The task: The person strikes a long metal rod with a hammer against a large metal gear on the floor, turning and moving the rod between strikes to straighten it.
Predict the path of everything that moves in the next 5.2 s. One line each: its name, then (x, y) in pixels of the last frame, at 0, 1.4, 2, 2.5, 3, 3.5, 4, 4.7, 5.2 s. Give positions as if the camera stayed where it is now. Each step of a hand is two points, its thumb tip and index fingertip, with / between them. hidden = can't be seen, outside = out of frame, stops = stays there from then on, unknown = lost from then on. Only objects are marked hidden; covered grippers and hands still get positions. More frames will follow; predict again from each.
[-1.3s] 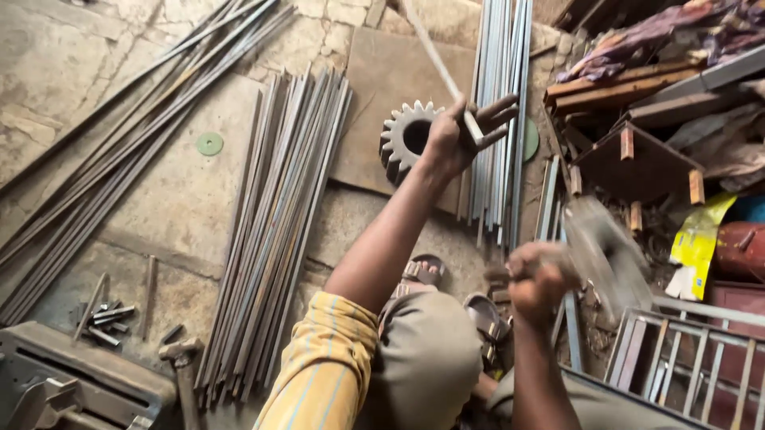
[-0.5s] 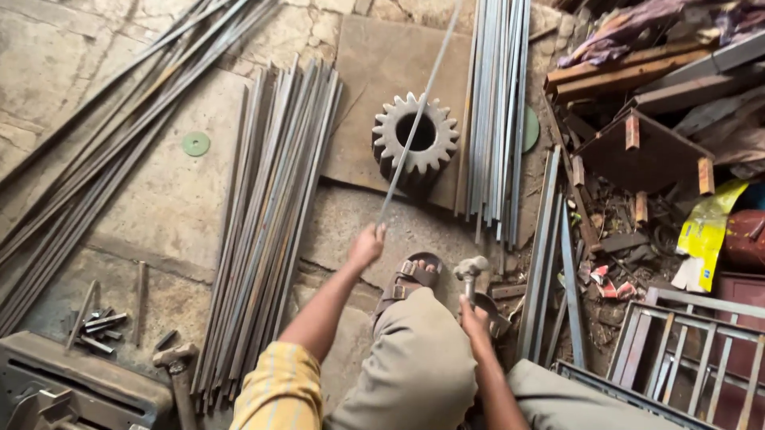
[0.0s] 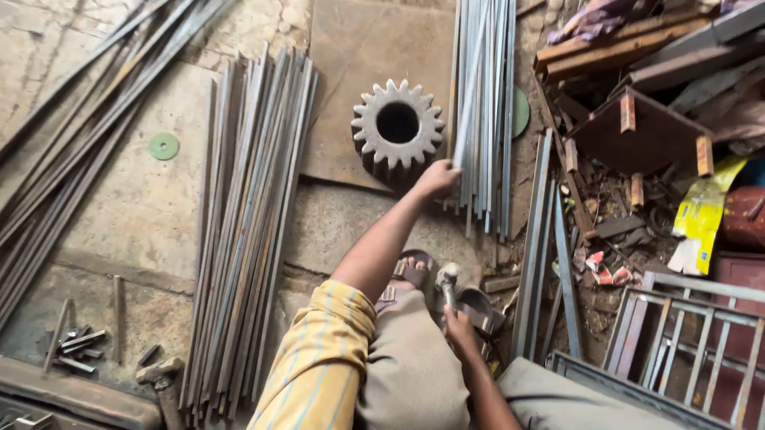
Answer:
metal hammer: (449, 296) (450, 299) (446, 292) (454, 294) (451, 292) (459, 215) (413, 136) (425, 168) (442, 209)
long square metal rod: hidden (304, 203) (409, 91) (478, 65) (463, 76) (395, 111) (382, 132) (364, 151) (422, 96)
left hand: (461, 168)/(459, 173) (302, 252)/(295, 259) (405, 128)/(418, 128) (483, 94)/(528, 96) (450, 87)/(492, 103) (354, 196)/(355, 199) (337, 233)/(344, 242) (321, 278)/(327, 288) (429, 134)/(461, 116)
right hand: (445, 300)/(441, 316) (441, 306)/(439, 323) (446, 305)/(441, 321) (450, 305)/(448, 321) (453, 305)/(451, 320) (462, 246)/(455, 256) (425, 169)/(427, 190) (435, 205)/(434, 228) (444, 216)/(442, 237)

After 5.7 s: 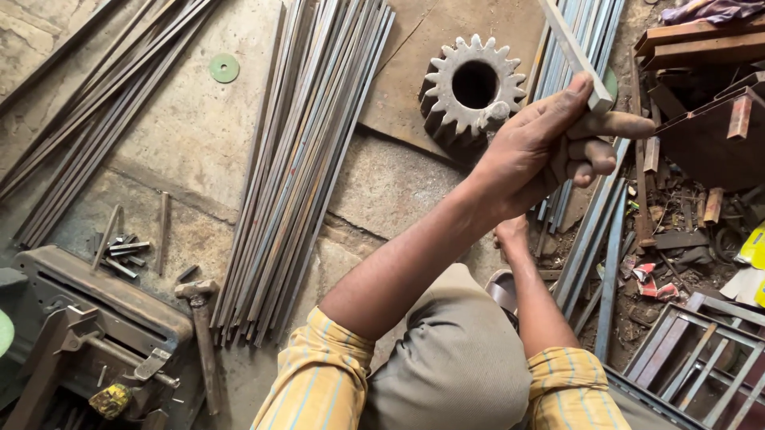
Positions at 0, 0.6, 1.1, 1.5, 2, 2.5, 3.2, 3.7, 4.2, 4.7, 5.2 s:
metal hammer: (498, 129) (530, 113) (484, 107) (581, 220) (587, 247) (537, 240) (484, 274) stops
long square metal rod: (567, 43) (452, 93) (443, 87) (493, 59) (525, 19) (503, 31) (496, 32) hidden hidden hidden hidden
long square metal rod: hidden hidden hidden hidden hidden hidden hidden hidden hidden (329, 174) (349, 171)
left hand: (568, 82)/(591, 117) (415, 183)/(418, 199) (403, 184)/(408, 197) (488, 103)/(517, 124) (532, 80)/(561, 92) (494, 119)/(492, 138) (406, 120)/(400, 118) (540, 149)/(533, 135) (369, 180)/(355, 174) (316, 208)/(317, 212) (342, 207)/(338, 208)
right hand: (495, 208)/(494, 217) (531, 175)/(514, 195) (487, 151)/(476, 175) (556, 229)/(541, 239) (572, 252)/(555, 256) (530, 254)/(513, 275) (485, 282)/(471, 303) (487, 284)/(471, 302) (488, 280)/(475, 304) stops

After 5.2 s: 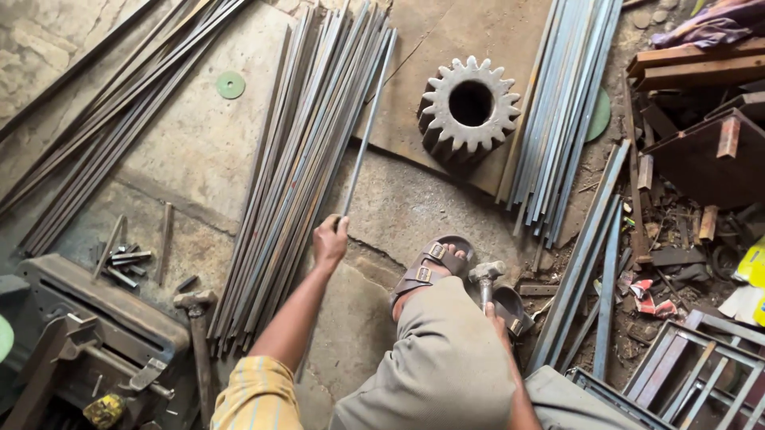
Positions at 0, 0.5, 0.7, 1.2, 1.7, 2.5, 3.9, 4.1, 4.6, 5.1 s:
metal hammer: (486, 291) (486, 293) (486, 291) (490, 290) (489, 292) (567, 146) (496, 215) (498, 210) (494, 194) (526, 144)
long square metal rod: (354, 182) (470, 79) (514, 68) (600, 46) (588, 46) (473, 75) (499, 75) (541, 49) (527, 73) (454, 93)
left hand: (346, 216)/(342, 217) (456, 137)/(459, 146) (498, 108)/(514, 113) (594, 81)/(637, 91) (594, 72)/(625, 115) (431, 148)/(424, 153) (491, 156)/(496, 174) (544, 89)/(568, 111) (518, 76)/(548, 80) (408, 184)/(407, 189)
right hand: (488, 296)/(477, 320) (488, 298)/(475, 325) (490, 300)/(477, 326) (492, 298)/(481, 320) (494, 304)/(479, 322) (545, 198)/(539, 177) (495, 215)/(495, 228) (496, 216)/(494, 230) (494, 218)/(489, 239) (531, 200)/(509, 221)

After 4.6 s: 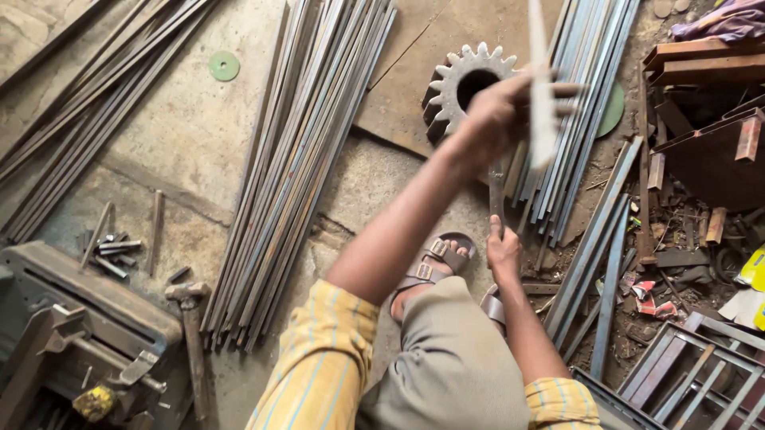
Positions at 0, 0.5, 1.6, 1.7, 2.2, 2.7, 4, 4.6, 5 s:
metal hammer: (496, 191) (533, 141) (501, 121) (507, 139) (497, 182) (492, 146) (536, 88) (519, 77) (499, 145)
long square metal rod: (539, 66) (456, 84) (447, 118) (449, 115) (536, 68) (591, 55) (458, 93) (469, 61) (458, 74)
left hand: (530, 70)/(561, 74) (406, 181)/(406, 185) (374, 258)/(369, 266) (374, 251)/(368, 261) (523, 121)/(541, 111) (590, 100)/(625, 122) (414, 200)/(406, 199) (438, 147)/(432, 144) (432, 166)/(421, 171)
right hand: (495, 216)/(489, 237) (537, 201)/(513, 222) (501, 170)/(497, 187) (504, 188)/(497, 207) (496, 203)/(496, 217) (487, 218)/(502, 208) (523, 159)/(509, 165) (514, 144)/(505, 150) (498, 193)/(502, 202)

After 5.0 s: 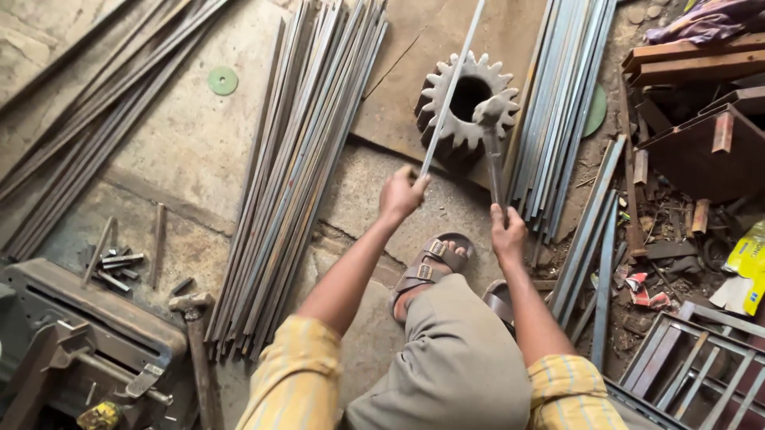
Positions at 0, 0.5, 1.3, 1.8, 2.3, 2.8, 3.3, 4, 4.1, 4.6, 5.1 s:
metal hammer: (493, 155) (496, 131) (499, 197) (503, 192) (508, 157) (499, 109) (494, 167) (495, 138) (495, 139) (489, 143) (493, 151)
long square metal rod: (452, 88) (518, 61) (555, 52) (496, 58) (471, 66) (475, 59) (465, 68) (574, 54) (578, 53) (576, 51) (568, 51)
left hand: (429, 177)/(419, 182) (518, 110)/(545, 123) (563, 76)/(591, 118) (482, 165)/(502, 166) (426, 177)/(423, 188) (445, 118)/(419, 125) (422, 170)/(419, 174) (578, 97)/(612, 123) (583, 92)/(614, 122) (580, 83)/(608, 128) (571, 78)/(606, 113)
right hand: (494, 202)/(498, 210) (497, 210)/(497, 225) (496, 210)/(493, 221) (495, 211)/(490, 226) (511, 214)/(495, 234) (499, 166)/(497, 172) (499, 214)/(498, 228) (502, 225)/(496, 231) (501, 223)/(497, 230) (502, 220)/(494, 237) (499, 227)/(496, 239)

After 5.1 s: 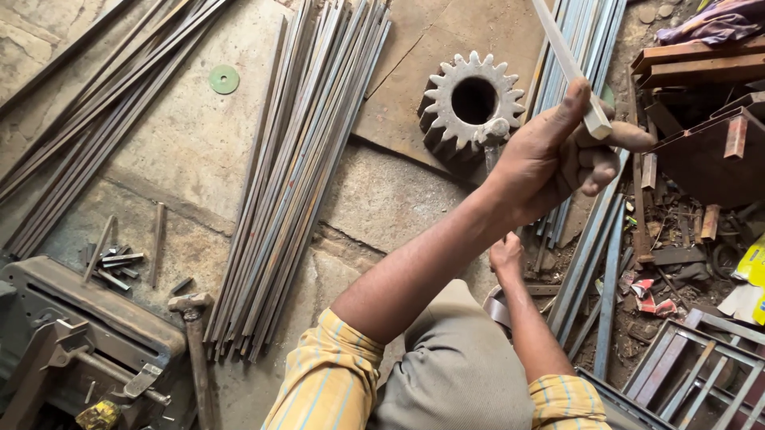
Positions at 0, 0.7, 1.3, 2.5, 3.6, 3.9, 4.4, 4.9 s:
metal hammer: (491, 153) (501, 177) (478, 109) (468, 160) (520, 148) (572, 85) (528, 67) (524, 146)
long square metal rod: (563, 57) (460, 96) (438, 111) (552, 73) (436, 105) (413, 154) (396, 192) (394, 203)
left hand: (566, 85)/(601, 120) (441, 159)/(443, 174) (375, 219)/(376, 232) (558, 110)/(598, 120) (377, 214)/(374, 224) (348, 269)/(346, 276) (332, 306)/(330, 320) (329, 303)/(330, 320)
right hand: (497, 228)/(494, 240) (511, 220)/(496, 241) (490, 164)/(484, 177) (488, 231)/(493, 237) (523, 207)/(505, 226) (546, 167)/(530, 169) (526, 125)/(510, 146) (515, 184)/(506, 205)

